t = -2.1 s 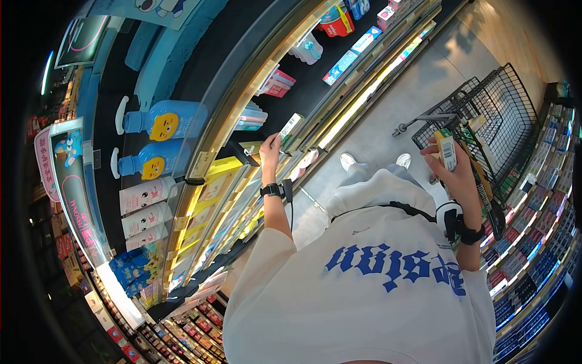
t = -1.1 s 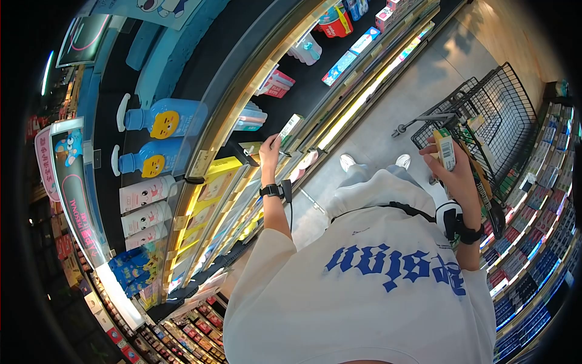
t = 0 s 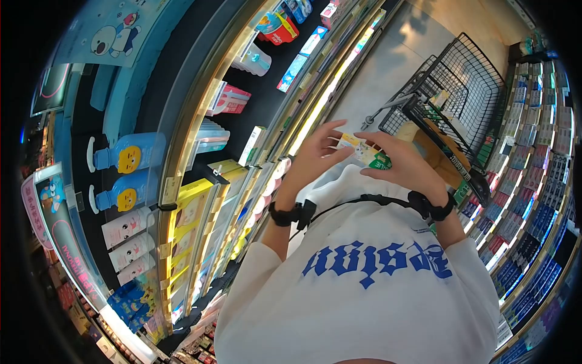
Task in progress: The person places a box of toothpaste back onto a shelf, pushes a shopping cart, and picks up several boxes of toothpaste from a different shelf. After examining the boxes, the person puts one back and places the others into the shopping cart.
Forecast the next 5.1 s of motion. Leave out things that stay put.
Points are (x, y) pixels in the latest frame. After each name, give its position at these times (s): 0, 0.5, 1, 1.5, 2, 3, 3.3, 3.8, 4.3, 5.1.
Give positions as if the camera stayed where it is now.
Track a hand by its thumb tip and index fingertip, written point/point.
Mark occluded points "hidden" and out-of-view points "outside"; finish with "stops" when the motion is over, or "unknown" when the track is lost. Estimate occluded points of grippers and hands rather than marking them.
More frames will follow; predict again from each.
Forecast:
green and yellow toothpaste box: (365, 152) (363, 150) (358, 145) (346, 140) (351, 142) (342, 155) (286, 138) (245, 140) stops
left hand: (346, 148)/(341, 121) (345, 154)/(347, 129) (341, 160)/(341, 132) (342, 157)/(342, 133) (348, 162)/(344, 130) (335, 169)/(334, 146) (288, 154)/(280, 141) (245, 153)/(236, 144) stops
right hand: (366, 172)/(360, 135) (386, 129)/(373, 135) (374, 138)/(374, 128) (375, 124)/(364, 113) (376, 140)/(368, 106) (362, 156)/(354, 140) (367, 149)/(361, 133) (368, 153)/(361, 139) (371, 152)/(365, 140) (371, 151)/(366, 140)

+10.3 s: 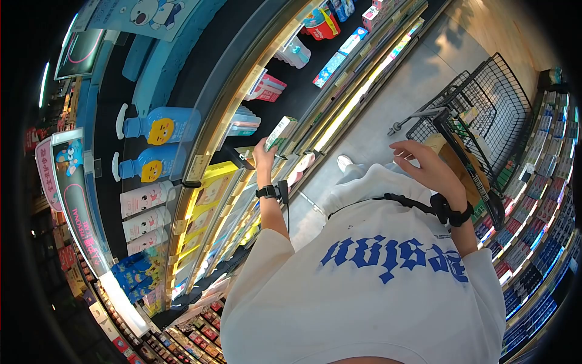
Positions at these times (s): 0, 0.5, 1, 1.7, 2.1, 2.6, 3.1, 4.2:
left hand: (275, 147)/(269, 138) (276, 147)/(270, 138) (276, 147)/(269, 139) (278, 142)/(271, 137) (278, 142)/(271, 137) (278, 142)/(270, 137) (272, 153)/(256, 144) (279, 166)/(258, 155)

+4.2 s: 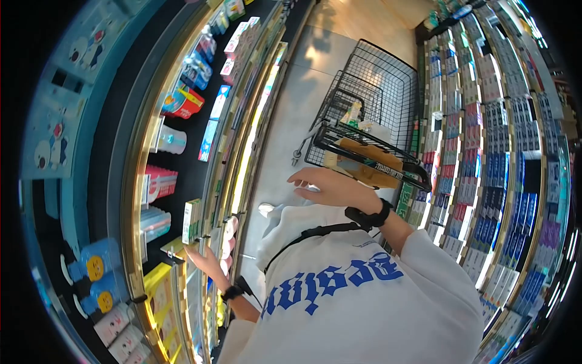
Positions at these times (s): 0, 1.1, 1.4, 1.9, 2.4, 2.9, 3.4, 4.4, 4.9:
green and yellow toothpaste box: hidden (363, 125) (363, 125) (365, 125) (382, 119) (408, 110) (339, 132) (231, 177) (228, 197)
green and yellow toothpaste box: hidden (348, 127) (348, 127) (367, 118) (385, 111) (412, 100) (327, 122) (215, 223) (206, 237)
green and yellow toothpaste box: hidden (363, 109) (344, 114) (363, 114) (366, 123) (403, 96) (314, 132) (219, 237) (206, 253)
left hand: (205, 247)/(183, 245) (369, 109)/(358, 100) (350, 126)/(341, 112) (364, 124)/(360, 113) (366, 129)/(366, 119) (413, 106)/(408, 97) (337, 119)/(321, 111) (209, 216)/(209, 206) (225, 232)/(201, 230)
right hand: (298, 193)/(292, 182) (451, 169)/(446, 167) (446, 182)/(441, 180) (445, 169)/(440, 168) (446, 176)/(442, 175) (449, 149)/(446, 145) (353, 153)/(338, 120) (233, 192)/(221, 170) (231, 166)/(230, 174)

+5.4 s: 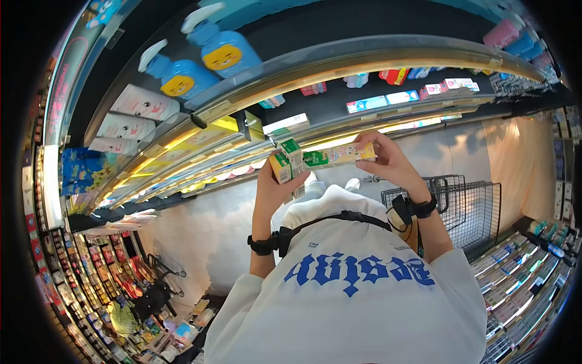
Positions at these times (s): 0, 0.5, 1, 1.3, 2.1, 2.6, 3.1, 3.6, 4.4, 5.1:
green and yellow toothpaste box: (338, 155) (295, 160) (280, 170) (313, 137) (324, 116) (321, 112) (318, 106) (322, 111) (323, 117) (323, 117)
green and yellow toothpaste box: (295, 162) (266, 172) (259, 180) (249, 185) (239, 202) (239, 207) (240, 206) stops
green and yellow toothpaste box: (282, 169) (257, 180) (253, 189) (243, 193) (233, 209) (233, 216) (234, 214) (234, 212) stops
left hand: (306, 175)/(290, 153) (276, 172)/(265, 160) (267, 177)/(261, 170) (254, 180)/(246, 176) (242, 197)/(235, 196) (241, 202)/(234, 202) (243, 200)/(236, 200) stops
right hand: (359, 167)/(359, 148) (308, 167)/(295, 145) (290, 176)/(277, 163) (323, 141)/(311, 131) (331, 117)/(323, 110) (326, 117)/(321, 110) (322, 111)/(321, 103) (328, 115)/(322, 109) (324, 117)/(319, 114) (328, 114)/(318, 112)

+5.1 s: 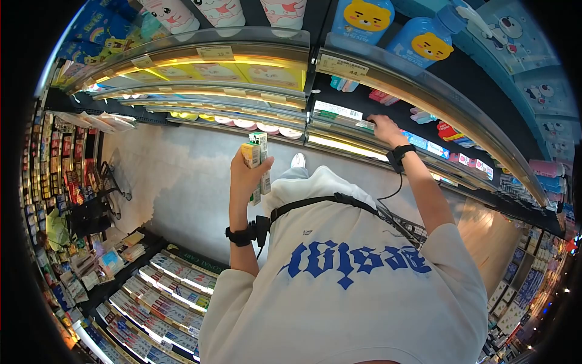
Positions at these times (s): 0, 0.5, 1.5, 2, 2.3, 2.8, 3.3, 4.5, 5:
green and yellow toothpaste box: (262, 163) (315, 157) (412, 188) (409, 150) (385, 128) (373, 123) (375, 124) (381, 128) (380, 127)
green and yellow toothpaste box: (253, 169) (300, 158) (388, 176) (322, 157) (280, 163) (268, 166) hidden (271, 164) (275, 159)
left hand: (272, 160)/(260, 155) (324, 161)/(318, 154) (406, 197)/(402, 179) (346, 161)/(336, 151) (303, 155)/(293, 153) (289, 157)/(281, 154) unknown
right hand: (377, 126)/(368, 118) (390, 145)/(386, 138) (433, 191)/(443, 174) (404, 159)/(414, 140) (387, 135)/(388, 124) (377, 130)/(374, 119) (377, 130)/(375, 120) (405, 137)/(401, 125) (392, 134)/(387, 124)

